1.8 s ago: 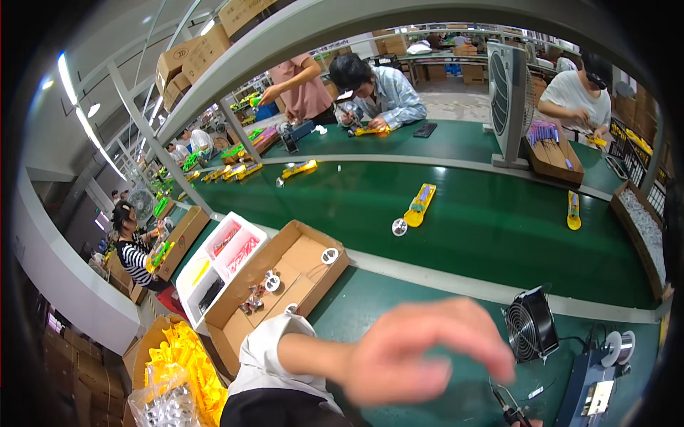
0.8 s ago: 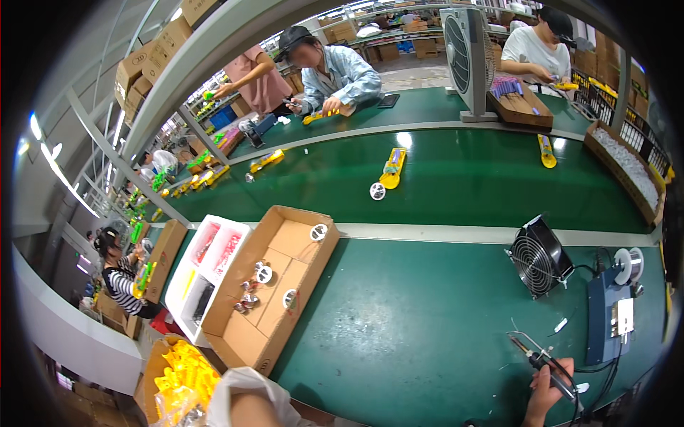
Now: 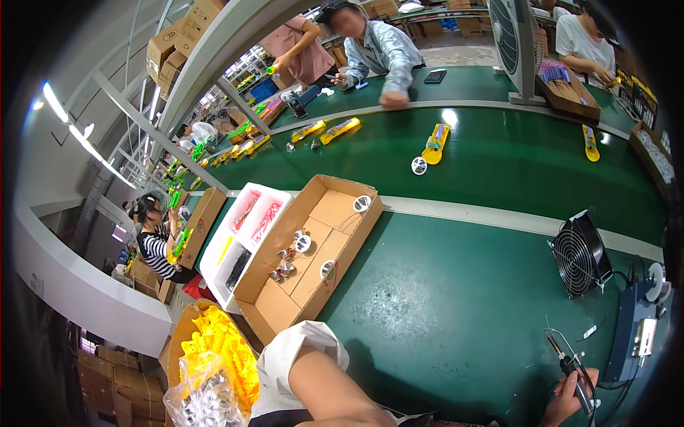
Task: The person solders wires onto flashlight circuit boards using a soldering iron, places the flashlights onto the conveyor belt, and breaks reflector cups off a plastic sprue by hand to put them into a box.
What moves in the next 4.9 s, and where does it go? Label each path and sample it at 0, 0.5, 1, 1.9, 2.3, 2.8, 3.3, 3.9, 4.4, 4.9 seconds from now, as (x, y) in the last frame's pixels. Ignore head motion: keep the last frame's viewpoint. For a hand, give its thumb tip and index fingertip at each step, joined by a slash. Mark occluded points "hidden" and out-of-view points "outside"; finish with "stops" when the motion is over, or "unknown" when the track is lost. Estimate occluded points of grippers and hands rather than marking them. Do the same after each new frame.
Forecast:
yellow flashlight shell with circuit board: (590, 143) (590, 143) (590, 143) (590, 143) (581, 145) (522, 205) (447, 309) stops
silver reflector cup with wires: (361, 203) (361, 203) (361, 203) (361, 203) (361, 203) (361, 203) (361, 203) (361, 203) (361, 203) (312, 235)
left hand: outside outside outside (575, 174)/(571, 155) (567, 172)/(559, 155) (488, 250)/(483, 224) (419, 367)/(413, 338) (339, 227)/(335, 226) (341, 219)/(341, 220) (307, 251)/(304, 250)

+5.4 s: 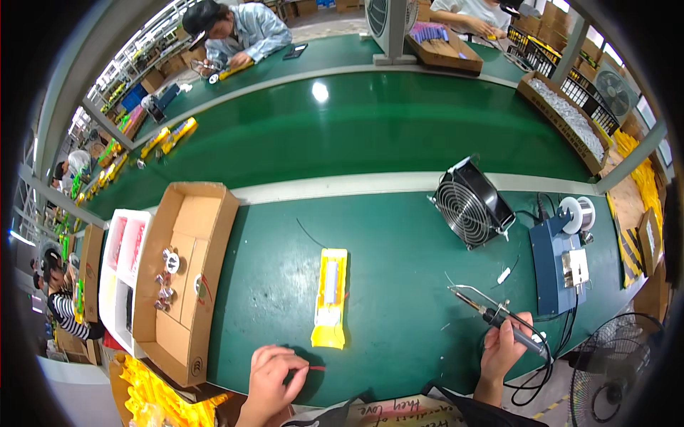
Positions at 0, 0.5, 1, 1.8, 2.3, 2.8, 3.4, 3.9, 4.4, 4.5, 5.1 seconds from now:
soldering iron: (499, 321) (499, 322) (496, 319) (415, 349) (405, 342) (406, 343) (429, 348) (467, 337) (446, 341) (435, 342) (406, 338)
silver reflector cup with wires: (238, 325) (305, 366) (309, 365) (338, 362) (343, 360) (342, 361) (336, 360) (321, 358) (324, 364) (332, 360) (337, 361)
left hand: (303, 368)/(301, 369) (318, 352)/(315, 353) (322, 347)/(319, 350) (335, 345)/(330, 350) (336, 344)/(331, 350) (337, 343)/(332, 351) (335, 344)/(330, 348) (342, 353)/(337, 346) (332, 347)/(328, 348) (335, 344)/(330, 344) (340, 346)/(335, 344)
right hand: (507, 318)/(511, 320) (505, 320)/(510, 323) (506, 317)/(508, 318) (420, 352)/(433, 342) (410, 345)/(423, 338) (411, 346)/(425, 339) (435, 352)/(447, 342) (477, 336)/(482, 337) (459, 338)/(468, 336) (444, 343)/(456, 335) (413, 334)/(428, 330)

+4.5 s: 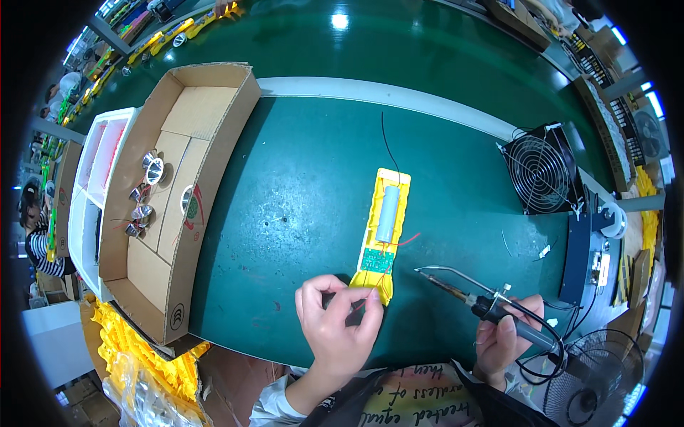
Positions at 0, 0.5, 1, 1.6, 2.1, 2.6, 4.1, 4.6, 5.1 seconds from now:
soldering iron: (492, 311) (460, 300) (460, 300) (463, 300) (459, 302) (462, 305) (526, 266) (523, 266) (532, 265)
yellow flashlight shell with circuit board: (383, 235) (383, 235) (383, 235) (383, 235) (383, 235) (383, 235) (396, 254) (382, 162) (335, 12)
silver reflector cup with wires: (355, 314) (316, 282) (317, 284) (322, 284) (326, 284) (329, 283) outside (331, 59) (311, 41)
right hand: (508, 315)/(511, 306) (477, 299)/(483, 295) (474, 299)/(482, 292) (482, 298)/(488, 295) (476, 302)/(485, 295) (481, 302)/(487, 298) (532, 267)/(539, 263) (530, 267)/(535, 264) (531, 264)/(533, 263)

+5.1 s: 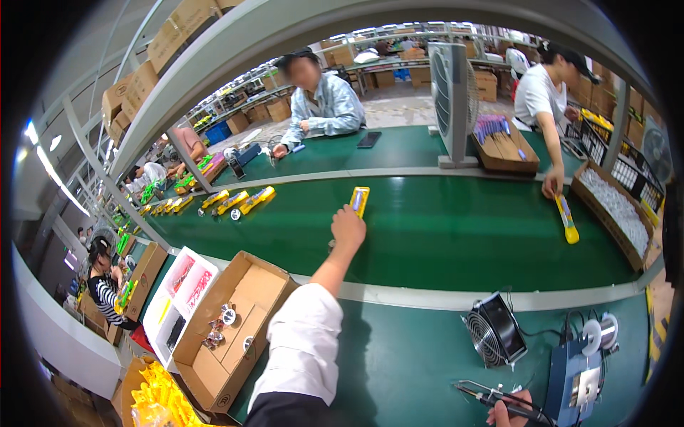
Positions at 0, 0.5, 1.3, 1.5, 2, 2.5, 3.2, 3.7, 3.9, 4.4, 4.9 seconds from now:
soldering iron: (500, 401) (497, 395) (500, 388) (503, 384) (490, 382) (493, 385) stops
yellow flashlight shell with circuit board: (357, 205) (367, 202) (314, 145) stops
silver reflector cup with wires: (332, 246) (334, 242) (221, 215) (221, 215) hidden hidden hidden hidden hidden hidden hidden
left hand: (356, 218)/(349, 211) (370, 217)/(361, 203) (304, 317)/(303, 308) (290, 314)/(287, 290) (294, 319)/(299, 300) (289, 323)/(293, 303) (297, 325)/(296, 311) (291, 321)/(294, 309) (291, 318)/(293, 308) (302, 323)/(293, 298) (303, 326)/(291, 297)
right hand: (498, 401)/(503, 400) (504, 392)/(506, 392) (507, 385)/(507, 386) (506, 381)/(506, 384) stops

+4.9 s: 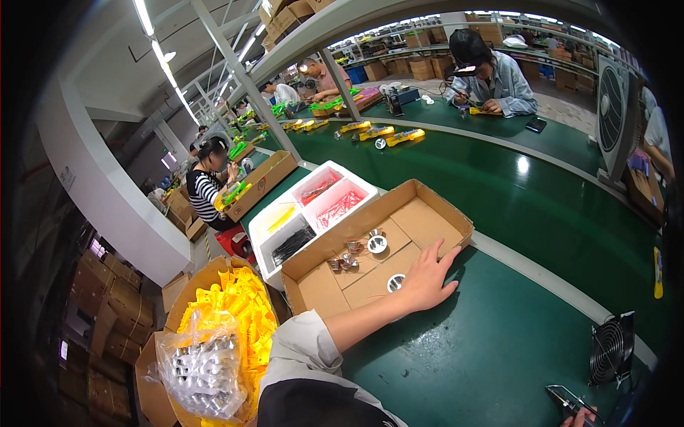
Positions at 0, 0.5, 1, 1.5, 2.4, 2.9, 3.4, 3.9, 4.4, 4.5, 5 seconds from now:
soldering iron: (574, 409) (573, 410) (563, 409) (563, 408) (571, 424) (578, 420) stops
yellow flashlight shell with circuit board: (658, 272) (658, 272) (658, 272) (658, 272) (658, 272) (651, 267) (584, 285) (493, 352) (499, 360) (496, 359) (487, 359)
left hand: (454, 282)/(455, 247) (456, 285)/(456, 260) (438, 281)/(441, 261) (439, 283)/(446, 263) (627, 290)/(635, 277) (629, 272)/(629, 263) (543, 282)/(544, 275) (432, 364)/(439, 360) (457, 376)/(463, 373) (456, 381)/(461, 377) (454, 392)/(465, 383)
right hand: (583, 407)/(580, 411) (582, 408)/(581, 410) (568, 409)/(568, 412) (565, 406)/(565, 409) (572, 419)/(569, 426) (579, 417)/(577, 422) (580, 413)/(576, 418) (583, 417)/(580, 421) (583, 418)/(583, 421) (586, 415)/(585, 419) (589, 418)/(588, 418)

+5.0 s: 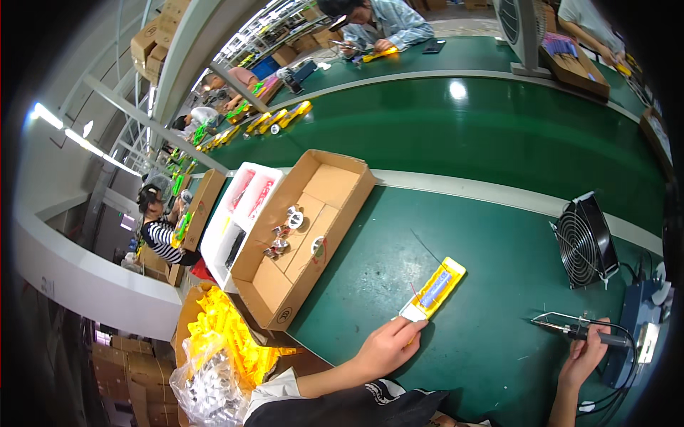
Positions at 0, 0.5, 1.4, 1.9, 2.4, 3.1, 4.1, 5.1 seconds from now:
soldering iron: (581, 333) (580, 331) (585, 330) (572, 330) (569, 325) (533, 355) (469, 355) (492, 368)
silver reflector cup with wires: (270, 253) (270, 253) (280, 274) (371, 343) (387, 348) (402, 354) (401, 359) (396, 357)
left hand: (419, 334)/(425, 322) (268, 247)/(262, 248) (262, 256)/(265, 253) (388, 331)/(390, 327) (400, 334)/(396, 333) (409, 340)/(404, 337) stops
right hand: (594, 326)/(593, 326) (594, 325)/(591, 323) (597, 322)/(595, 323) (581, 325)/(584, 328) (581, 319)/(581, 322) (549, 350)/(552, 356) (476, 357)/(490, 355) (493, 370)/(510, 370)

